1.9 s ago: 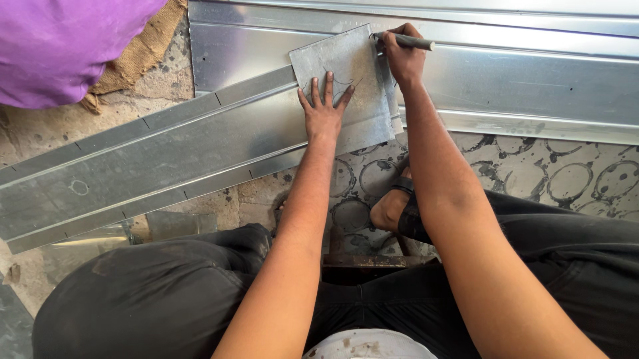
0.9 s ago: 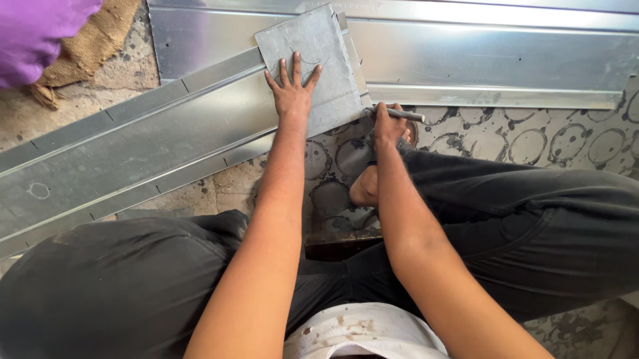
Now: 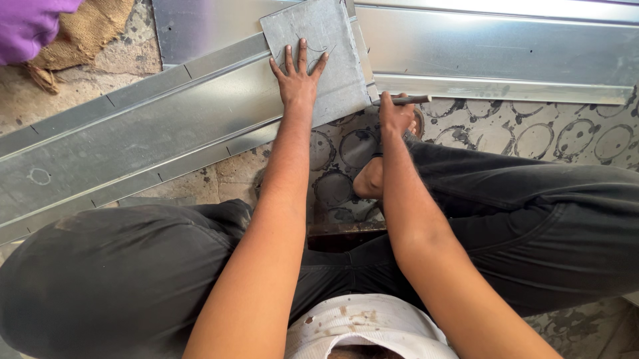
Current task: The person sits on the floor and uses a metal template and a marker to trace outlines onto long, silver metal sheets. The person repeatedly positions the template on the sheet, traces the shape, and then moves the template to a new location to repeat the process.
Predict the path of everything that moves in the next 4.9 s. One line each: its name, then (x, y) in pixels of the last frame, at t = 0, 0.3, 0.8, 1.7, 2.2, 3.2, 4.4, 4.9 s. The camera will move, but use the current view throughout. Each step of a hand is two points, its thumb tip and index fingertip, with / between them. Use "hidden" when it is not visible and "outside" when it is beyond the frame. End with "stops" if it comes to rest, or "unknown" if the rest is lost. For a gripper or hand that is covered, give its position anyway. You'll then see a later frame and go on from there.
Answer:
square metal template: (316, 60) (317, 60) (329, 79) (510, 58) (504, 75) stops
gray marker pen: (405, 100) (403, 94) (367, 97) (433, 94) (338, 92) (317, 120) hidden (494, 28)
long silver metal sheet: (165, 132) (165, 132) (165, 132) (183, 121) (211, 93) (365, 106) (433, 10) outside
left hand: (292, 86)/(325, 52) (301, 88)/(323, 59) (304, 89)/(291, 83) (236, 118)/(240, 130) (274, 68)/(276, 79) (390, 16)/outside (306, 41)/(316, 31) (311, 40)/(321, 25)
right hand: (386, 93)/(392, 102) (402, 84)/(404, 80) (358, 95)/(377, 86) (451, 87)/(445, 85) (334, 73)/(325, 78) (306, 113)/(312, 120) (468, 55)/(449, 31) (520, 2)/outside

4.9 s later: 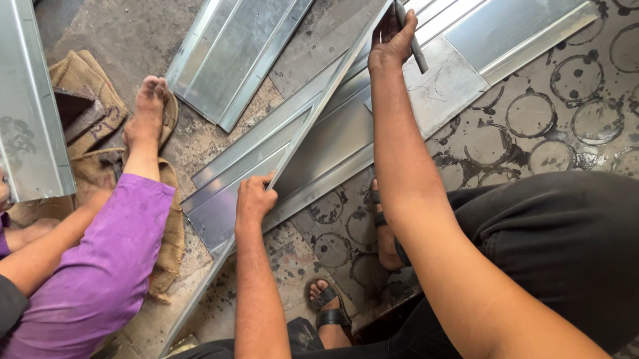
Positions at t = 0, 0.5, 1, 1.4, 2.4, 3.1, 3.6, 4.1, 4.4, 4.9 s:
gray marker pen: (411, 42) (416, 47) (403, 144) (397, 142) (348, 190) (351, 185) (353, 191) (369, 168) (402, 123) (364, 174)
long silver metal sheet: (295, 145) (301, 145) (312, 174) (309, 176) (306, 160) (298, 168) (307, 163) (303, 166) (310, 150) (313, 141)
left hand: (269, 190)/(272, 172) (274, 194)/(277, 175) (310, 208)/(310, 182) (311, 210)/(312, 183) (305, 195)/(306, 179) (303, 198)/(304, 176) (303, 200)/(275, 155) (289, 262)/(274, 234) (279, 231)/(277, 218) (288, 214)/(291, 204)
right hand: (412, 12)/(398, 11) (410, 20)/(399, 20) (405, 127)/(394, 121) (397, 121)/(383, 117) (343, 178)/(335, 179) (343, 170)/(335, 170) (337, 169)/(336, 167) (337, 159)/(343, 157) (377, 102)/(363, 103) (357, 160)/(346, 159)

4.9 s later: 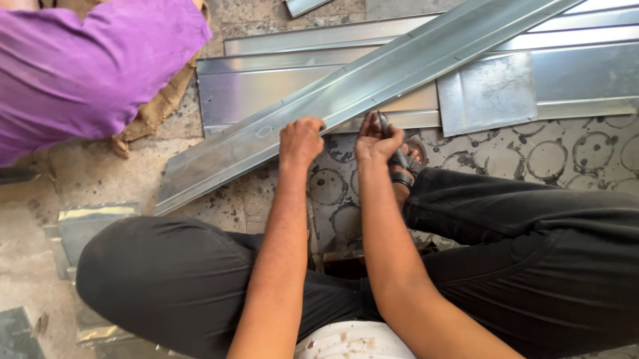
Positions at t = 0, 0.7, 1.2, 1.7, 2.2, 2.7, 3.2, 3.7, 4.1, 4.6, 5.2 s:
gray marker pen: (392, 140) (385, 136) (382, 135) (419, 134) (400, 133) (383, 133) (380, 132) (391, 141) (411, 126) (367, 148) (360, 145)
long silver metal sheet: (374, 80) (372, 83) (367, 81) (390, 71) (394, 61) (394, 62) (391, 61) (406, 57) (423, 49) (427, 46) (413, 55)
left hand: (314, 134)/(322, 126) (316, 140)/(322, 125) (294, 142)/(281, 104) (294, 138)/(295, 110) (308, 131)/(307, 111) (302, 134)/(303, 109) (301, 134)/(298, 109) (299, 150)/(286, 101) (297, 143)/(297, 136) (316, 130)/(318, 126) (312, 131)/(317, 128)
right hand: (394, 123)/(385, 117) (386, 121)/(378, 115) (363, 115)/(355, 109) (404, 103)/(398, 98) (447, 106)/(423, 92) (385, 113)/(377, 111) (381, 107)/(372, 104) (374, 113)/(372, 115) (410, 105)/(398, 97) (367, 136)/(357, 132) (361, 131)/(352, 127)

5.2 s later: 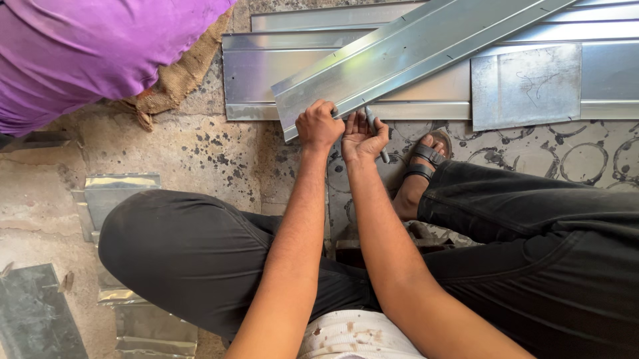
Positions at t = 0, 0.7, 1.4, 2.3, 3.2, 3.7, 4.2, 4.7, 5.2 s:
square metal template: (526, 87) (526, 87) (526, 87) (526, 87) (526, 87) (516, 76) (529, 85) (560, 154) (560, 154)
gray marker pen: (376, 134) (427, 112) (443, 98) (453, 90) (457, 125) (472, 129) (497, 143) (409, 108) (385, 105)
long silver metal sheet: (439, 40) (503, 22) (492, 10) outside outside stops
long silver metal sheet: (444, 88) (444, 88) (444, 88) (444, 88) (442, 74) (440, 79) (432, 77) (437, 73) (459, 57)
left hand: (328, 117)/(333, 113) (329, 126)/(327, 121) (293, 116)/(295, 136) (350, 44)/(329, 49) (245, 124)/(216, 129) (250, 117)/(243, 129) (261, 115)/(262, 123) (255, 110)/(255, 120) (253, 118)/(253, 127)
right hand: (379, 120)/(370, 115) (432, 90)/(418, 83) (428, 87)/(431, 89) (457, 71)/(452, 77) (461, 113)/(470, 116) (472, 119)/(492, 127) (492, 136)/(501, 143) (406, 116)/(412, 103) (388, 108)/(381, 96)

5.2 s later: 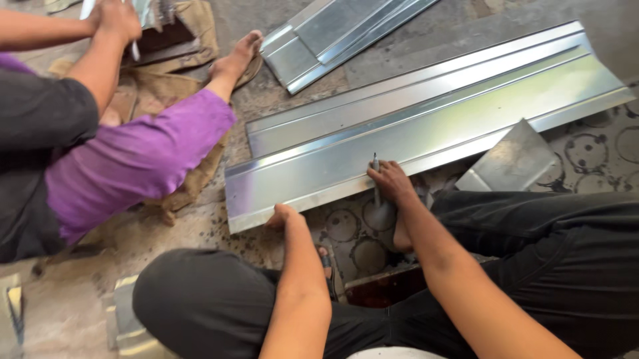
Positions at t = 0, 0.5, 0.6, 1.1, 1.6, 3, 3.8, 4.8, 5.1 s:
square metal template: (511, 163) (511, 163) (511, 163) (511, 163) (511, 163) (511, 163) (459, 155) (470, 145) (473, 144)
gray marker pen: (376, 179) (387, 135) (389, 126) hidden hidden (505, 211) (512, 216) (504, 216) (509, 212)
long silver metal sheet: (424, 138) (418, 126) (410, 125) (461, 59) (399, 96) (392, 120) (398, 127) stops
left hand: (269, 207)/(269, 216) (272, 206)/(288, 193) (275, 202)/(293, 191) (308, 167)/(312, 166) (228, 193)/(243, 188) (318, 178)/(314, 176) (440, 230)/(438, 203) (451, 214)/(439, 193) (457, 210)/(435, 196)
right hand: (379, 181)/(371, 173) (381, 135)/(380, 134) (375, 127)/(379, 121) (387, 70)/(394, 58) (575, 20)/(548, 24) (498, 202)/(523, 220) (506, 206)/(525, 224) (491, 214)/(518, 215) (498, 209)/(522, 213)

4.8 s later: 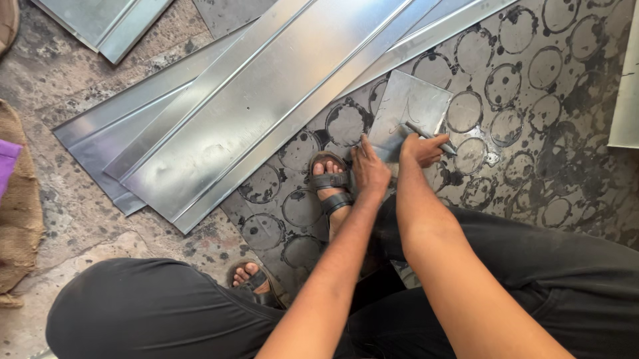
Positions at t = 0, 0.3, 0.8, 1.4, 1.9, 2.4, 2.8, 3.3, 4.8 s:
square metal template: (407, 120) (409, 118) (397, 123) (102, 323) (102, 336) (130, 338) (111, 349) (115, 315) (106, 276)
gray marker pen: (429, 138) (436, 133) (436, 114) (198, 187) (213, 240) (219, 250) (232, 260) (265, 187) (245, 221)
left hand: (378, 158)/(362, 134) (384, 150)/(358, 135) (372, 145)/(368, 150) (173, 234)/(148, 233) (190, 255)/(164, 250) (217, 252)/(192, 247) (199, 249)/(172, 246) (151, 243)/(132, 253) (190, 230)/(171, 230)
right hand: (416, 137)/(443, 135) (424, 131)/(448, 133) (436, 113)/(466, 123) (170, 184)/(189, 171) (197, 247)/(219, 229) (208, 251)/(215, 235) (233, 255)/(210, 247) (266, 205)/(251, 196) (239, 222)/(234, 213)

